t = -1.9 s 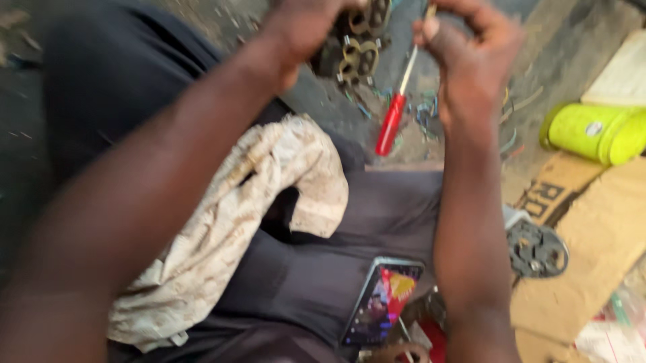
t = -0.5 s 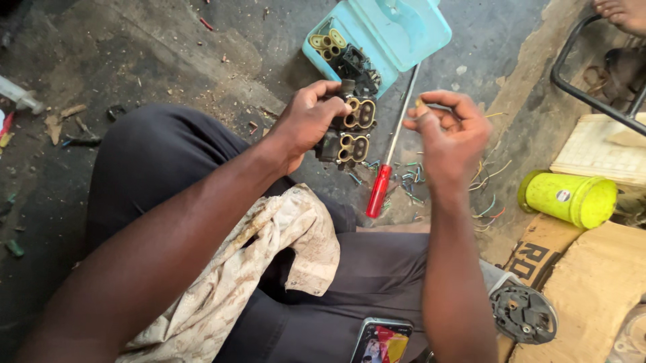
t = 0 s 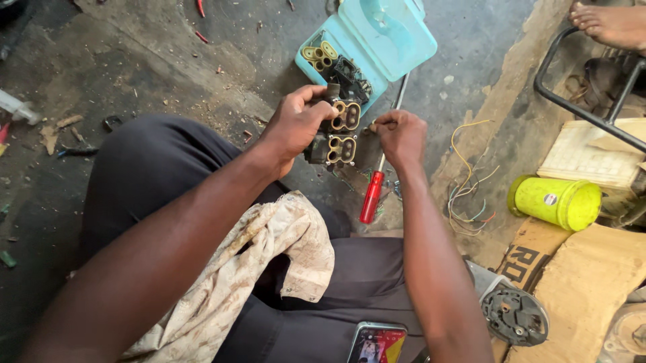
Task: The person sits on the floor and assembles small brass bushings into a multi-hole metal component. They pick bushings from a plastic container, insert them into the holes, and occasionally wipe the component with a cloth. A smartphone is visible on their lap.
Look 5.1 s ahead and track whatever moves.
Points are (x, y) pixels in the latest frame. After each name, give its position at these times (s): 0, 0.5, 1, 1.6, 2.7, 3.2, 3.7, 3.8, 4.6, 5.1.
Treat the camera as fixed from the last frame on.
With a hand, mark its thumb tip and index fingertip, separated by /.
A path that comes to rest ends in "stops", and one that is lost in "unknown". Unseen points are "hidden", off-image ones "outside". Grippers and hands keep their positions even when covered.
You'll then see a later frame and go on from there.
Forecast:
small brass bushing: hidden hidden (382, 115) (340, 122) (400, 100) (389, 108) (346, 121) (345, 121) (342, 113) (341, 123)
right hand: (377, 126)/(378, 121) (367, 132)/(367, 121) (385, 126)/(385, 107) (337, 133)/(348, 113) (400, 110)/(407, 92) (387, 120)/(395, 99) (347, 134)/(353, 114) (345, 131)/(352, 113) (340, 134)/(348, 118) (346, 126)/(360, 91)

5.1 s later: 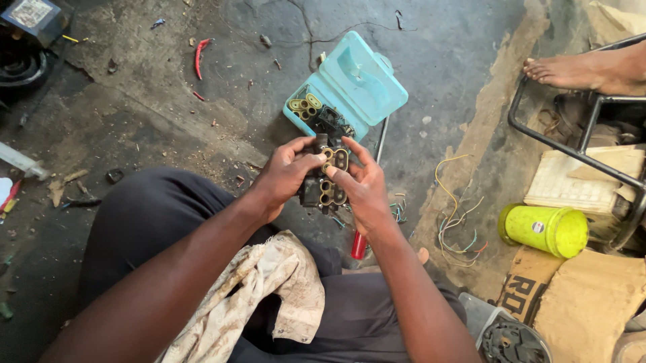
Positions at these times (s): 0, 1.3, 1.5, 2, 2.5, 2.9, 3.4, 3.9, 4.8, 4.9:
black multi-hole housing: (323, 175) (319, 166) (314, 160) (309, 157) (312, 163) (317, 173) (320, 174) (318, 179) stops
brass-coloured three-hole insert: (335, 160) (331, 152) (324, 144) (319, 143) (323, 149) (328, 157) (330, 158) (329, 163) (332, 171) (332, 171)
brass-coloured three-hole insert: (331, 193) (327, 184) (320, 175) (315, 173) (317, 179) (318, 187) (319, 188) (316, 191) (320, 188) (320, 187)
left hand: (322, 156)/(328, 144) (319, 150)/(323, 137) (311, 138)/(319, 128) (305, 136)/(312, 124) (307, 142)/(318, 131) (312, 147)/(322, 141) (318, 150)/(323, 143) (322, 153)/(323, 146) (320, 174)/(313, 177) (320, 175)/(313, 178)
right hand: (331, 171)/(344, 137) (334, 162)/(340, 136) (363, 147)/(358, 138) (406, 150)/(418, 156) (360, 153)/(364, 139) (325, 174)/(334, 143) (326, 174)/(335, 144) (327, 181)/(340, 146) (339, 182)/(360, 179) (339, 182)/(360, 179)

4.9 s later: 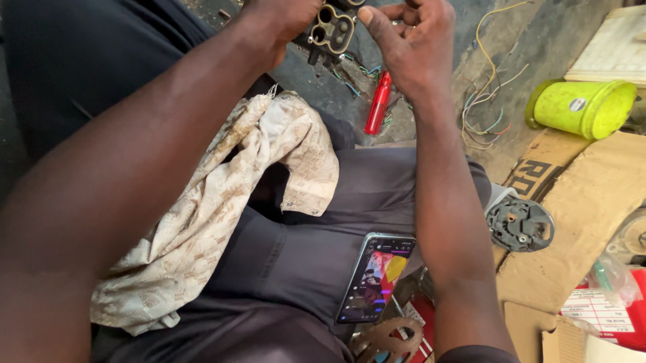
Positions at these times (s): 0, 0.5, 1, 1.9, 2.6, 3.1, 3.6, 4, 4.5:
black multi-hole housing: (329, 12) (329, 13) (336, 12) (344, 10) (345, 15) (340, 12) (342, 28) (344, 39) (344, 37)
brass-coloured three-hole insert: outside (350, 0) outside outside outside outside outside stops
brass-coloured three-hole insert: (332, 29) (331, 30) (337, 33) (344, 31) (344, 39) (337, 36) (338, 50) (341, 62) (338, 60)
left hand: (334, 7)/(322, 17) outside/(325, 15) outside outside/(339, 1) outside outside outside (346, 2)/outside outside
right hand: (362, 12)/(389, 12) (363, 12)/(383, 6) (365, 14)/outside (367, 12)/outside (365, 19)/outside outside (381, 2)/outside (368, 6)/outside outside

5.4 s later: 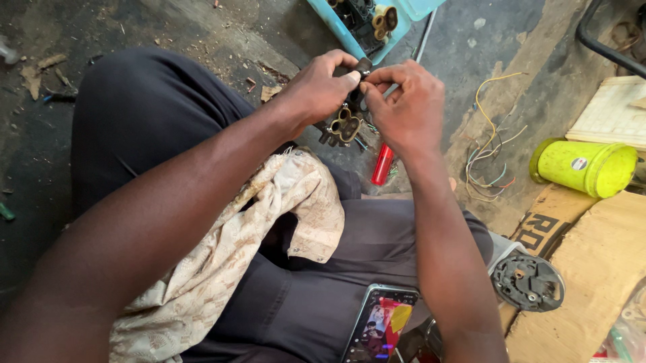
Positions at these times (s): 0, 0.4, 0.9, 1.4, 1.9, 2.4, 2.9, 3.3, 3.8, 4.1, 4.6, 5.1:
black multi-hole housing: (348, 106) (349, 101) (343, 99) (343, 97) (344, 98) (336, 98) (343, 67) (346, 54) (347, 55) (345, 59) (347, 53) (340, 50)
brass-coloured three-hole insert: (344, 125) (345, 121) (338, 120) (343, 118) (343, 114) (332, 116) (342, 95) (346, 82) (347, 85) (345, 89) (347, 88) (353, 73)
left hand: (355, 77)/(356, 67) (354, 74)/(356, 67) (352, 71)/(353, 63) (350, 70)/(350, 62) (351, 68)/(348, 62) (347, 81)/(338, 65) (348, 57)/(339, 33) (348, 44)/(335, 12) (347, 43)/(332, 12) (346, 49)/(332, 18) (351, 48)/(336, 17) (336, 35)/(325, 10)
right hand: (367, 86)/(371, 82) (373, 81)/(380, 79) (360, 83)/(367, 73) (360, 80)/(365, 71) (372, 76)/(379, 71) (427, 47)/(424, 39) (406, 63)/(403, 53) (356, 89)/(364, 68) (353, 88)/(363, 63) (355, 84)/(364, 72) (355, 73)/(358, 64) (363, 67)/(369, 59)

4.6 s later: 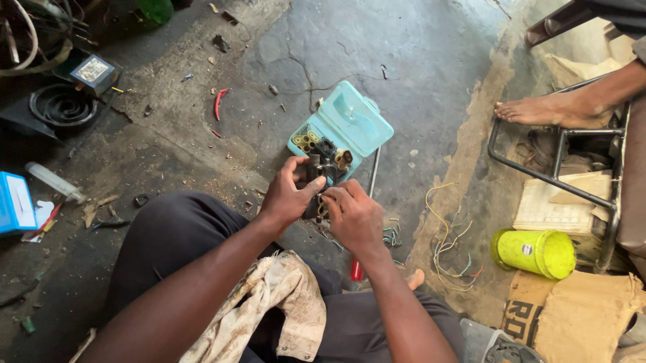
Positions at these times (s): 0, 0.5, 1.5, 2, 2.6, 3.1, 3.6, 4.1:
black multi-hole housing: (317, 187) (313, 185) (318, 176) (321, 183) (312, 189) (305, 174) (326, 156) (326, 156)
brass-coloured three-hole insert: (323, 207) (325, 197) (336, 193) (328, 207) (370, 182) (324, 139) hidden hidden
left hand: (323, 180)/(311, 161) (312, 172)/(304, 157) (324, 172)/(307, 146) (327, 173)/(317, 147) (322, 191)/(318, 165) (308, 164)/(292, 145) (301, 152)/(302, 147) (320, 189)/(317, 168)
right hand: (326, 198)/(327, 192) (331, 193)/(335, 188) (337, 195)/(339, 187) (336, 207)/(341, 202) (385, 188)/(387, 188) (396, 171)/(396, 164) (400, 177)/(399, 171) (377, 213)/(375, 195)

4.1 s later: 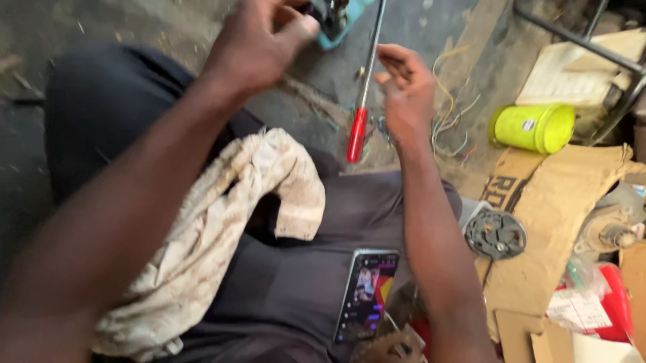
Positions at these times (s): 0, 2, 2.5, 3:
round dark metal end plate: (496, 234) (496, 234) (489, 234) (408, 262)
right hand: (379, 79)/(378, 54) (376, 102)/(372, 98) (472, 243)/(514, 223) (405, 269)/(426, 244)

